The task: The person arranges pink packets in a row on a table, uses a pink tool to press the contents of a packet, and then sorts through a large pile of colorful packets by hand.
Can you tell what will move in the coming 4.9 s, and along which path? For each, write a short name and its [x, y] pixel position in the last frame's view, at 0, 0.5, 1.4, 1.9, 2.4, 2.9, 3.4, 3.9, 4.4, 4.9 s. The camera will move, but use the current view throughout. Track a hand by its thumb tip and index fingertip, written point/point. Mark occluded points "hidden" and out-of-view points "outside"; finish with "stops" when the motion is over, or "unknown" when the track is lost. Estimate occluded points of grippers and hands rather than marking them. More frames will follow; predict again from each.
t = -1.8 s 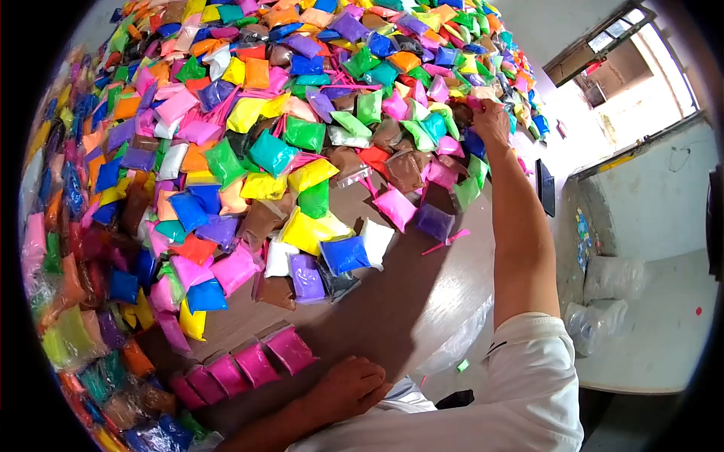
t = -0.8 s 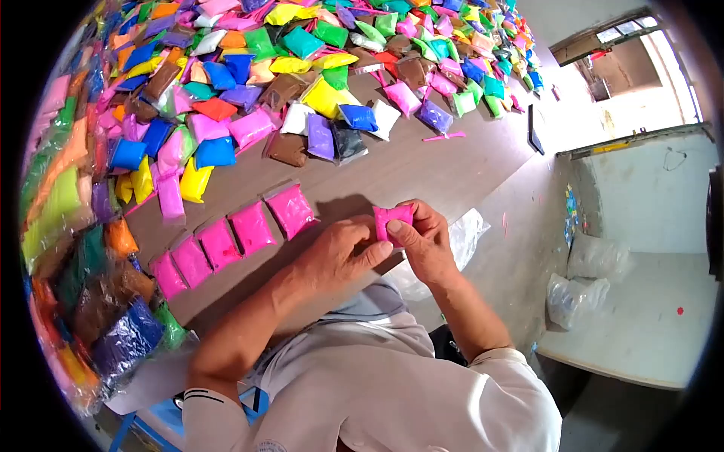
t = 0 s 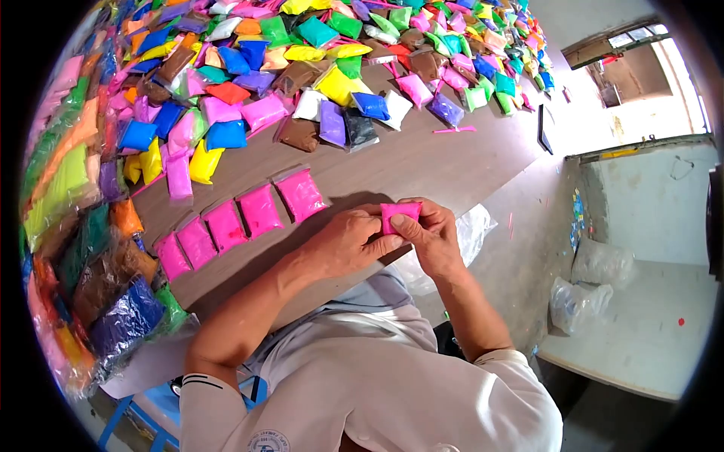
pink clay packet: [399, 216] [399, 211] [341, 179] [323, 184] [314, 188] [321, 184] stops
pink clay packet: [455, 79] [455, 79] [455, 79] [455, 79] [455, 79] [455, 79] [455, 79] [455, 79] [444, 66] [452, 83]
left hand: [398, 243]/[396, 234] [398, 234]/[393, 232] [392, 256]/[383, 253] [391, 257]/[380, 255] [390, 258]/[375, 255] [393, 251]/[385, 246] [395, 251]/[387, 246] [396, 248]/[388, 245] [396, 249]/[388, 243] [393, 232]/[389, 231]
right hand: [396, 218]/[390, 210] [398, 222]/[391, 216] [358, 192]/[343, 173] [332, 199]/[321, 177] [314, 196]/[305, 180] [322, 142]/[324, 99] [415, 78]/[441, 53] [403, 64]/[406, 39] [442, 62]/[443, 49] [465, 87]/[451, 78]

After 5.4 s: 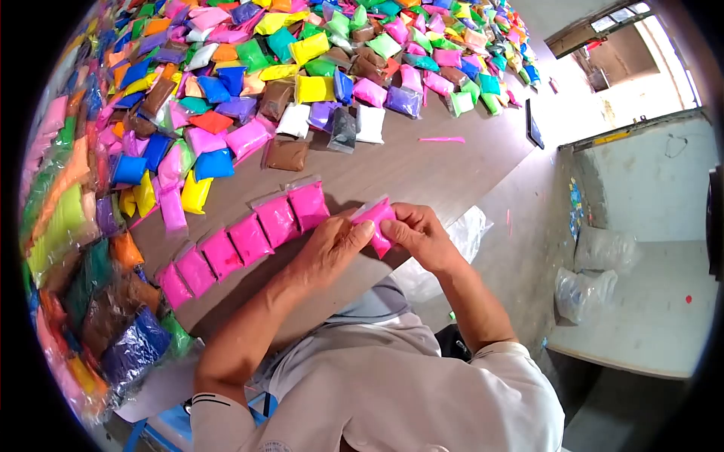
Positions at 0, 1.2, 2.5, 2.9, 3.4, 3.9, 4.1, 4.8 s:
pink clay packet: [376, 224] [387, 222] [380, 210] [374, 204] [373, 204] [369, 204] [370, 203] [363, 201]
thin pink plastic tool: [442, 139] [442, 139] [430, 146] [436, 194] [438, 216] [411, 246] [432, 233] [417, 231]
left hand: [371, 223]/[373, 240] [377, 233]/[367, 250] [369, 220]/[366, 243] [362, 210]/[360, 242] [360, 208]/[357, 241] [357, 206]/[355, 240] [359, 206]/[355, 240] [355, 202]/[350, 238]
right hand: [386, 221]/[374, 225] [395, 214]/[383, 210] [438, 152]/[439, 147] [437, 190]/[436, 187] [447, 206]/[441, 212] [395, 232]/[399, 226] [416, 225]/[422, 220] [401, 224]/[402, 217]

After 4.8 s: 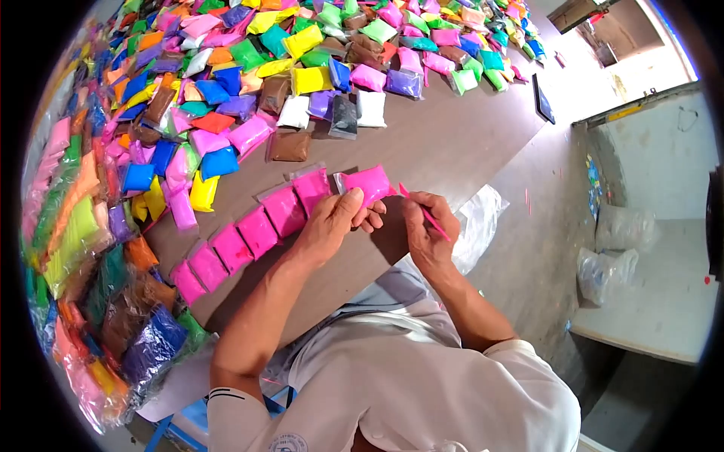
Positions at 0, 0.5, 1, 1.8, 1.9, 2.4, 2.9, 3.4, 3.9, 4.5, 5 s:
pink clay packet: [366, 185] [369, 191] [368, 190] [367, 190] [364, 190] [366, 189] [368, 192] [381, 208] [376, 210] [375, 214] [364, 263]
thin pink plastic tool: [425, 212] [454, 173] [421, 218] [429, 197] [426, 207] [424, 196] [429, 197] [434, 202] [443, 183] [423, 198] [416, 221]
left hand: [357, 186]/[356, 224] [361, 194]/[364, 224] [359, 192]/[370, 225] [364, 193]/[365, 230] [362, 195]/[357, 231] [361, 195]/[377, 222] [362, 199]/[384, 216] [382, 230]/[385, 226] [378, 225]/[380, 225] [378, 220]/[370, 236] [371, 272]/[366, 280]
right hand: [408, 207]/[409, 200] [447, 153]/[445, 144] [405, 210]/[403, 206] [409, 189]/[406, 188] [407, 195]/[404, 193] [409, 190]/[404, 188] [410, 178]/[398, 182] [400, 207]/[398, 199] [449, 172]/[414, 170] [414, 195]/[397, 193] [406, 211]/[401, 213]

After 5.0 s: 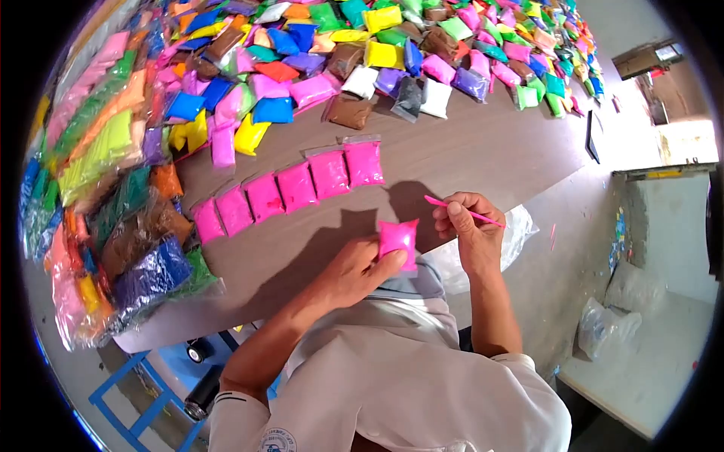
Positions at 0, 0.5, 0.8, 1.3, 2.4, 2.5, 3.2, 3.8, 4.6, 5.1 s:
pink clay packet: [397, 243] [382, 282] [374, 280] [368, 283] [372, 280] [373, 279] [377, 276] [378, 276] stops
thin pink plastic tool: [464, 211] [428, 244] [427, 247] [414, 263] [423, 265] [416, 282] [418, 280] [419, 277] [422, 292] [426, 269]
left hand: [403, 253]/[393, 261] [385, 289]/[384, 301] [378, 289]/[385, 276] [367, 284]/[387, 306] [374, 284]/[388, 287] [375, 285]/[388, 282] [381, 283]/[387, 286] stops
right hand: [453, 201]/[446, 203] [410, 245]/[407, 236] [410, 251]/[411, 245] [396, 269]/[397, 263] [407, 261]/[409, 256] [397, 279]/[398, 274] [398, 269]/[398, 262] [402, 271]/[402, 263] [398, 283]/[399, 274] [406, 272]/[407, 267]

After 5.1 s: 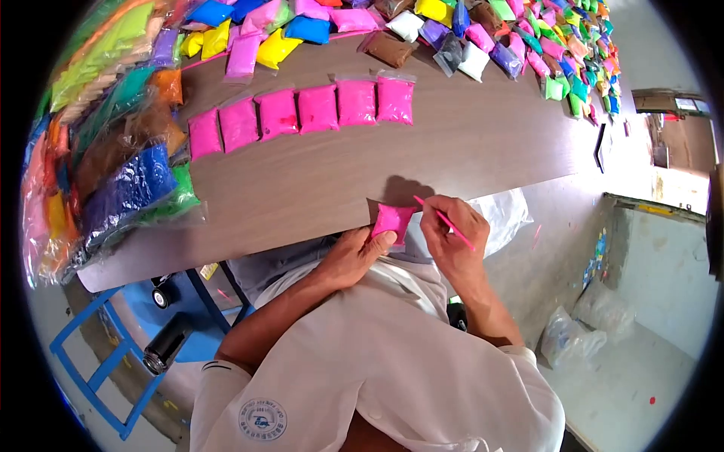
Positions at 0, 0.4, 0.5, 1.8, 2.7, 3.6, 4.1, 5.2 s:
pink clay packet: [393, 223] [393, 223] [391, 224] [435, 106] stops
pink clay packet: [277, 113] [277, 113] [277, 113] [277, 113] [276, 112] [315, 188] [334, 213] [353, 232]
thin pink plastic tool: [445, 221] [455, 230] [429, 221] [466, 127] [305, 110] [327, 186] [378, 204] [400, 224]
left hand: [392, 232]/[390, 239] [394, 233]/[393, 236] [394, 236]/[392, 240] [273, 182]/[288, 200] [288, 195]/[288, 204] [307, 190]/[298, 196] [334, 218]/[336, 228] [353, 244]/[347, 243]
right hand: [421, 222]/[425, 215] [437, 205]/[432, 188] [410, 215]/[410, 190] [439, 114]/[455, 107] [282, 129]/[291, 80] [335, 197]/[293, 164] [352, 204]/[340, 183] [379, 222]/[384, 218]

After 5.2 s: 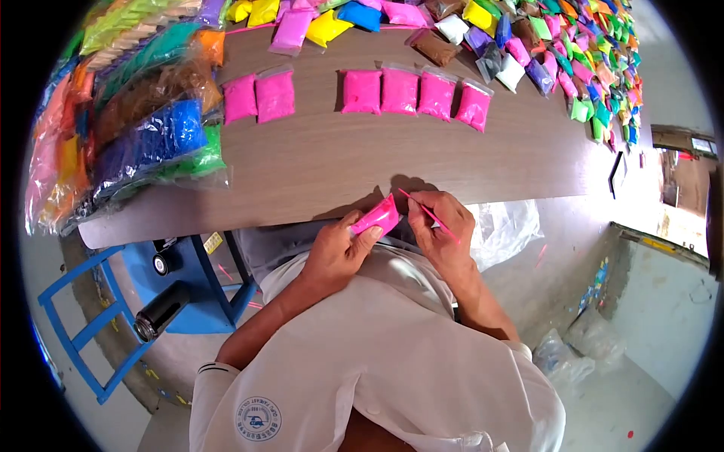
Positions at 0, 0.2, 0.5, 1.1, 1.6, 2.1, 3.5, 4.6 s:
thin pink plastic tool: [429, 214] [420, 240] [423, 244] [434, 230] [424, 231] [438, 230] [422, 238] [425, 238]
right hand: [408, 209]/[414, 206] [395, 225]/[399, 218] [405, 219]/[410, 217] [413, 211]/[417, 205] [408, 212]/[410, 208] [411, 216]/[417, 211] [398, 224]/[406, 220] [408, 215]/[415, 214]

